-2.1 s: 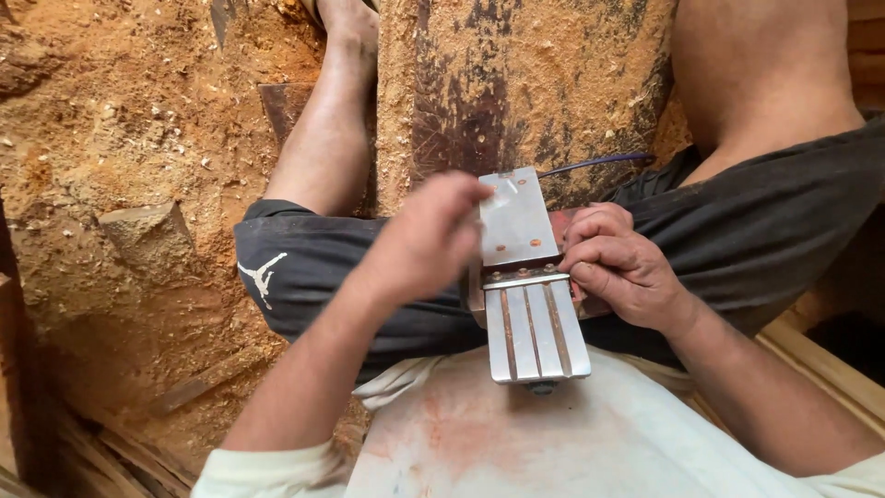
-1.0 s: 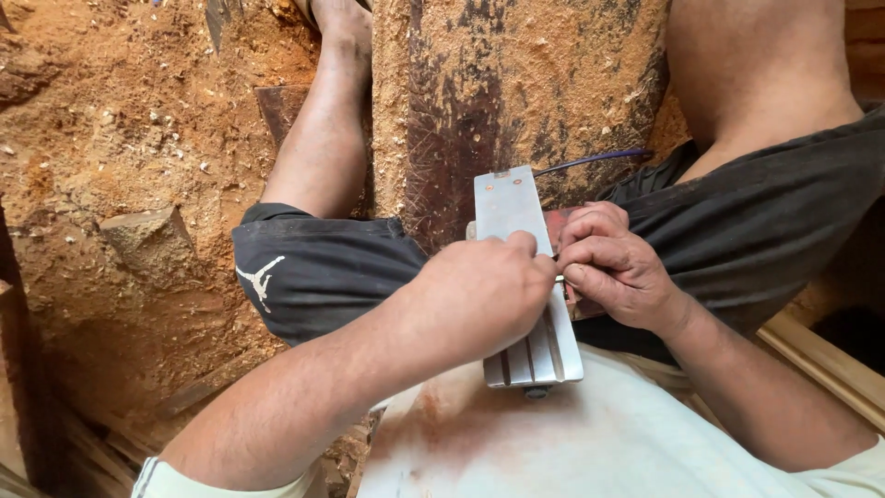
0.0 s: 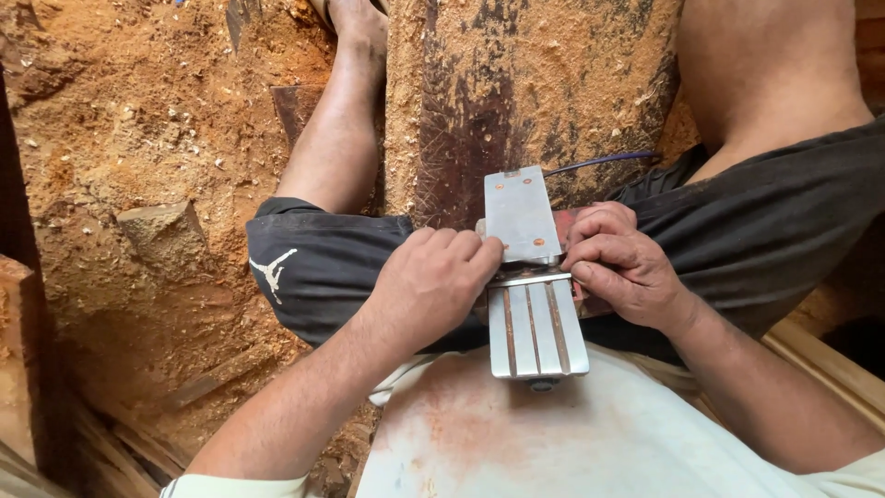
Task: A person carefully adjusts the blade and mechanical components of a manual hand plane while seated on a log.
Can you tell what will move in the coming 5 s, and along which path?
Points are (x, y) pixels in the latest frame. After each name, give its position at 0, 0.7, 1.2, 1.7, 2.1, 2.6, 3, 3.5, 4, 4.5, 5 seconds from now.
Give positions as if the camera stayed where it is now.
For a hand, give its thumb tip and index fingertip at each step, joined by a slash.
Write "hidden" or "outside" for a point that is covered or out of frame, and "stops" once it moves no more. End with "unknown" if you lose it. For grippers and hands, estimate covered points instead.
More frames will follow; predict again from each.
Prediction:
small metal wrench: (514, 268) (531, 270) (544, 271) (525, 273) (458, 157) (497, 157) stops
left hand: (482, 265)/(485, 255) (540, 283)/(527, 285) (523, 289)/(515, 295) (499, 279)/(500, 270) (443, 173)/(449, 160) (464, 304)/(466, 262) (462, 300)/(464, 261) (464, 306)/(463, 269) (471, 307)/(469, 269) stops
right hand: (571, 270)/(567, 273) (568, 272)/(562, 273) (570, 273)/(568, 275) (564, 273)/(563, 276) (567, 278)/(564, 273) (571, 270)/(566, 265) (575, 253)/(567, 253) (567, 260)/(566, 258) (561, 256)/(559, 258) (557, 255)/(558, 255) (553, 254)/(549, 250)

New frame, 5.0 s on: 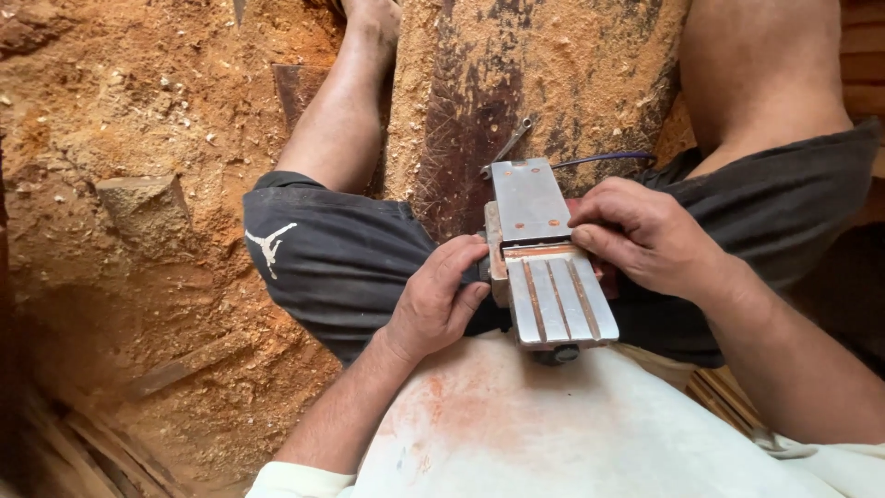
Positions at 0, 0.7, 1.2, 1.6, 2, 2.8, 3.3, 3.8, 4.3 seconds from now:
left hand: (488, 284)/(486, 243) (486, 287)/(485, 246) (484, 283)/(484, 242) (487, 286)/(492, 239) (489, 287)/(510, 244) (499, 284)/(511, 241) (498, 283)/(492, 242) stops
right hand: (570, 233)/(566, 230) (528, 251)/(532, 245) (531, 244)/(531, 242) (575, 241)/(576, 237) (583, 244)/(585, 239) (576, 242)/(585, 237) (535, 243)/(535, 238) (531, 244)/(531, 236) (586, 226)/(582, 229)

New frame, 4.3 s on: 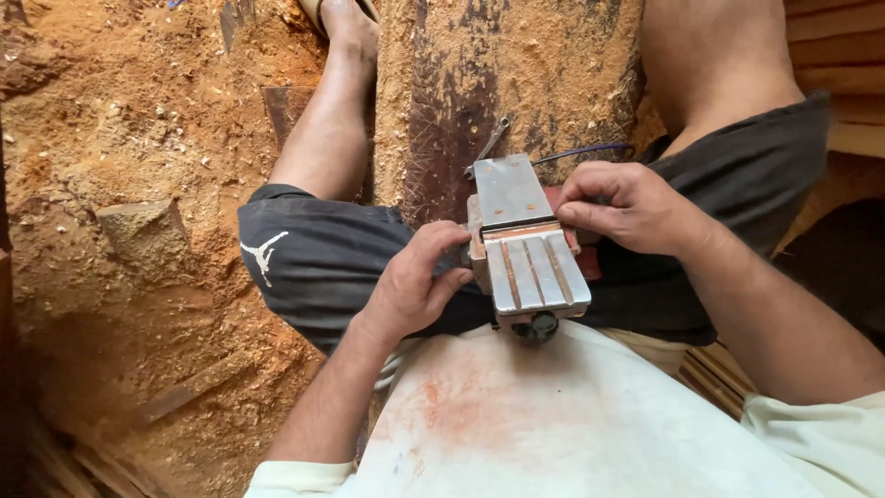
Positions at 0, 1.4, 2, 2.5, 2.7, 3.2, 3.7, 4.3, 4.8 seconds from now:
left hand: (469, 269)/(468, 229) (470, 263)/(465, 223) (474, 259)/(470, 217) (473, 258)/(467, 218) (474, 260)/(466, 219) (472, 259)/(460, 215) (470, 253)/(463, 211) (468, 256)/(464, 215) (473, 257)/(465, 218)
right hand: (560, 212)/(556, 215) (564, 208)/(563, 212) (561, 201)/(565, 207) (564, 200)/(564, 204) (572, 203)/(564, 203) (554, 312)/(571, 212) (563, 288)/(572, 206) stops

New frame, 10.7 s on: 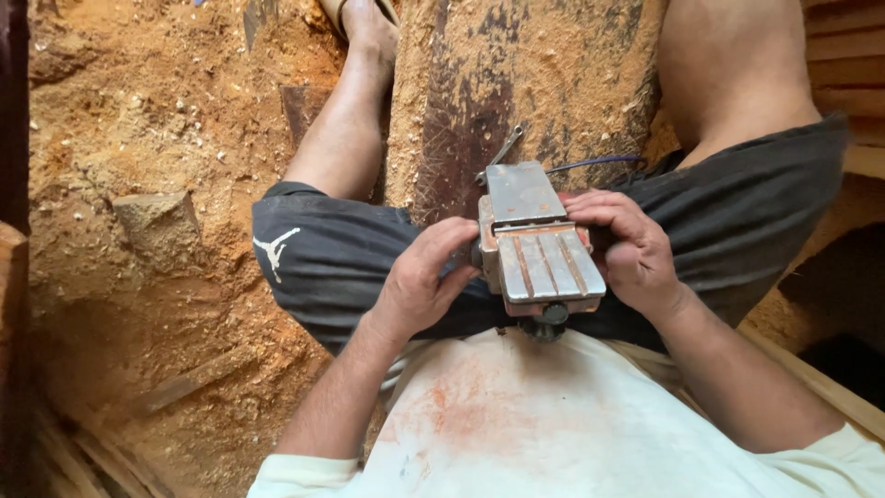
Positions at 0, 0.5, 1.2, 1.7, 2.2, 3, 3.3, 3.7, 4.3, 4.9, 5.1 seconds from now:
right hand: (572, 250)/(573, 215) (566, 221)/(565, 224) (559, 219)/(566, 220) (558, 222)/(565, 222) (557, 222)/(566, 220) (517, 232)/(522, 225) (518, 237)/(521, 232) (522, 234)/(522, 226) (534, 218)/(530, 214) (571, 216)/(572, 219) (571, 215)/(574, 218)

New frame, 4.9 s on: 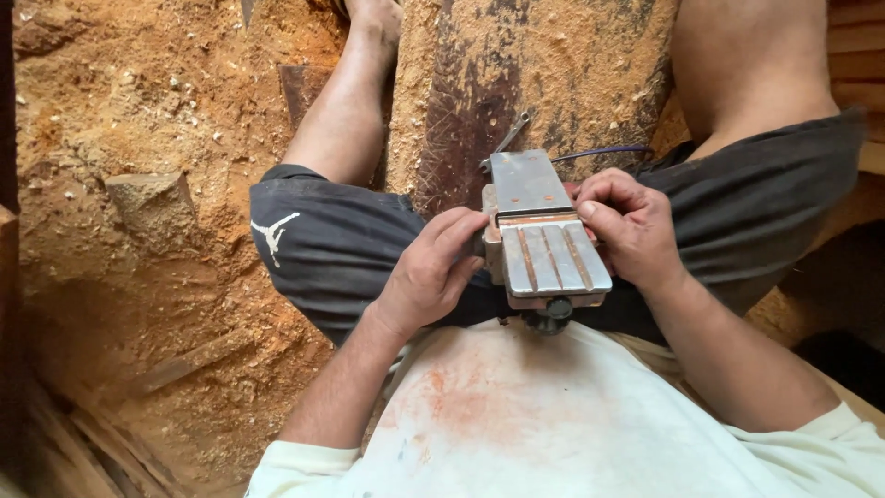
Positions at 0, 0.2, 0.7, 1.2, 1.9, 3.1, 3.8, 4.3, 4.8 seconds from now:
small metal wrench: (506, 140) (506, 140) (506, 140) (506, 140) (506, 140) (506, 140) (524, 159) (542, 178) (548, 219)
left hand: (482, 255)/(483, 213) (482, 255)/(490, 211) (485, 253)/(495, 208) (486, 253)/(496, 209) (487, 253)/(498, 210) (482, 247)/(486, 206) (515, 118)/(514, 110) (520, 191)/(528, 175) (515, 230)/(519, 236)
right hand: (578, 206)/(580, 210) (578, 206)/(581, 209) (578, 200)/(582, 206) (579, 198)/(582, 206) (578, 198)/(580, 204) (612, 266)/(578, 203) (568, 272)/(581, 222) (574, 280)/(576, 224) (571, 281)/(574, 227)

